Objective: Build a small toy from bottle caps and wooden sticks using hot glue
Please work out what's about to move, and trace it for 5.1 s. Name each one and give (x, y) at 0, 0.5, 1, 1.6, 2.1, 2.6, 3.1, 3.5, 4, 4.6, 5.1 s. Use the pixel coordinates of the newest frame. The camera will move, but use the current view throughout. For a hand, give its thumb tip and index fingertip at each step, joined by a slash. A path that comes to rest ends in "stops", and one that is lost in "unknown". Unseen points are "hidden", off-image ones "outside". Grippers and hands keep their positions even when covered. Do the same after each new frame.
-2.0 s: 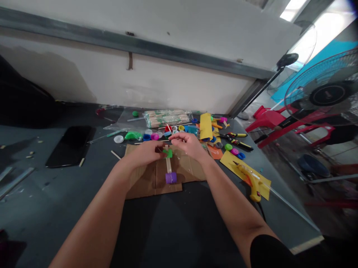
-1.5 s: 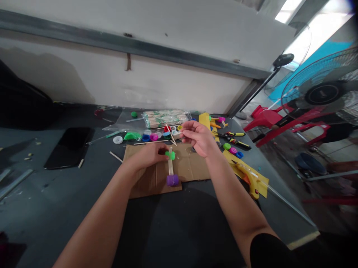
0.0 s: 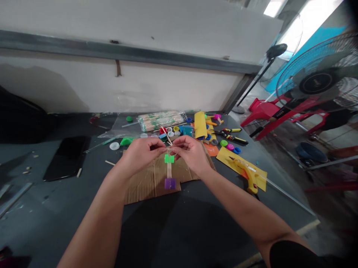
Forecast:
left hand: (166, 149)/(165, 152) (160, 147)/(162, 150) (160, 149)/(161, 150) (159, 149)/(161, 151) (161, 149)/(162, 151) (159, 149)/(161, 151) (157, 149)/(160, 148) (164, 149)/(166, 148) (164, 149)/(166, 149) (161, 149)/(164, 150) (160, 151)/(162, 150)
right hand: (172, 148)/(174, 145) (172, 148)/(172, 145) (173, 150)/(172, 146) (176, 151)/(174, 151) (178, 150)/(177, 151) (177, 150)/(176, 152) stops

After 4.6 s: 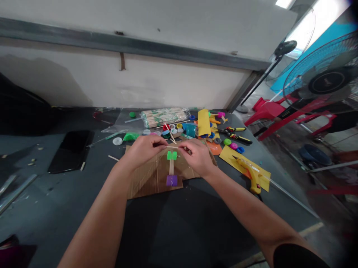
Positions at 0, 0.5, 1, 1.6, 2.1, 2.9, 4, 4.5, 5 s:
short wooden stick: (172, 147) (172, 147) (172, 147) (173, 147) (173, 147) (167, 137) (183, 136) (204, 149) (168, 136)
yellow hot glue gun: (250, 170) (250, 170) (250, 170) (250, 170) (250, 170) (250, 170) (239, 165) (247, 163) (209, 151)
left hand: (164, 146)/(167, 147) (163, 147)/(166, 147) (164, 147)/(166, 146) (169, 147)/(170, 148) (167, 147)/(168, 148) (166, 141)/(163, 141) (180, 141)/(177, 141) (203, 154)/(198, 153) (168, 142)/(164, 146)
right hand: (180, 148)/(178, 148) (180, 148)/(176, 148) (179, 148)/(176, 148) (179, 148)/(176, 149) (179, 148)/(177, 149) (201, 140)/(201, 132) (239, 171)/(239, 173) (253, 174)/(235, 163) (199, 159)/(195, 158)

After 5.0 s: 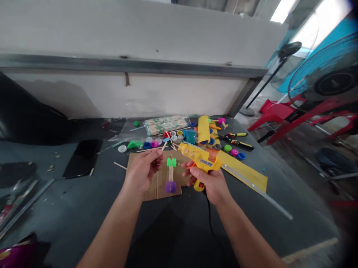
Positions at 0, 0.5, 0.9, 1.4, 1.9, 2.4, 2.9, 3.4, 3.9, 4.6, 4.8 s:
yellow hot glue gun: (201, 159) (186, 168) (184, 168) (185, 168) (185, 169) (184, 169) (184, 168) (183, 169) (183, 169) (193, 162) (207, 161)
right hand: (191, 168)/(189, 166) (181, 176)/(181, 177) (178, 176)/(178, 175) (178, 175)/(178, 174) (179, 175)/(178, 174) (178, 176)/(178, 175) (179, 175)/(179, 175) (179, 175)/(179, 175) (179, 176)/(179, 174) (193, 170)/(185, 169) (215, 166)/(206, 163)

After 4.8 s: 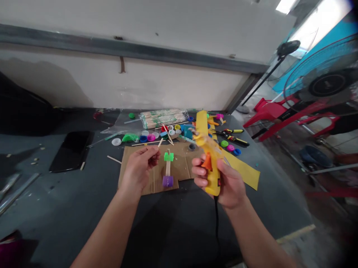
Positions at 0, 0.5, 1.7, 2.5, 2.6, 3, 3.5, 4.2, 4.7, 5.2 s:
short wooden stick: (160, 144) (170, 138) (171, 147) stops
yellow hot glue gun: (209, 156) (249, 169) (236, 165) stops
left hand: (161, 148)/(158, 151) (164, 140)/(164, 138) (166, 146)/(169, 148) (165, 147)/(168, 149) (165, 147)/(168, 149) (166, 148)/(168, 149) (164, 151)/(164, 146) (163, 148)/(166, 149) stops
right hand: (217, 161)/(207, 158) (243, 172)/(244, 176) (175, 148)/(172, 149) stops

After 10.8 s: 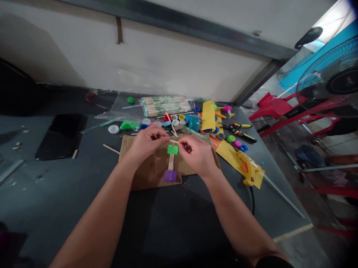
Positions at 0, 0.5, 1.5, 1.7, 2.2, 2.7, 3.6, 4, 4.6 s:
green and purple bottle cap toy: (171, 162) (171, 162) (170, 162) (171, 161) (172, 157) (172, 157) (177, 158) (176, 157) (183, 156)
short wooden stick: (173, 141) (173, 141) (171, 140) (175, 141) (189, 146) (186, 145) (187, 144) (188, 143) (192, 145)
yellow hot glue gun: (248, 165) (248, 165) (248, 165) (248, 165) (248, 165) (248, 165) (254, 166) (267, 173) (230, 148)
left hand: (169, 138)/(168, 140) (165, 133)/(166, 134) (157, 152)/(144, 146) (172, 182)/(159, 164) (158, 162)/(160, 149) (160, 163)/(161, 146) (174, 163)/(174, 147) (177, 162)/(174, 145) (191, 154)/(191, 129)
right hand: (182, 143)/(179, 146) (179, 145)/(179, 137) (181, 153)/(168, 143) (180, 153)/(172, 147) (185, 162)/(186, 151) (189, 164)/(188, 146) (246, 170)/(250, 179) (259, 178)/(256, 177) (230, 152)/(220, 153)

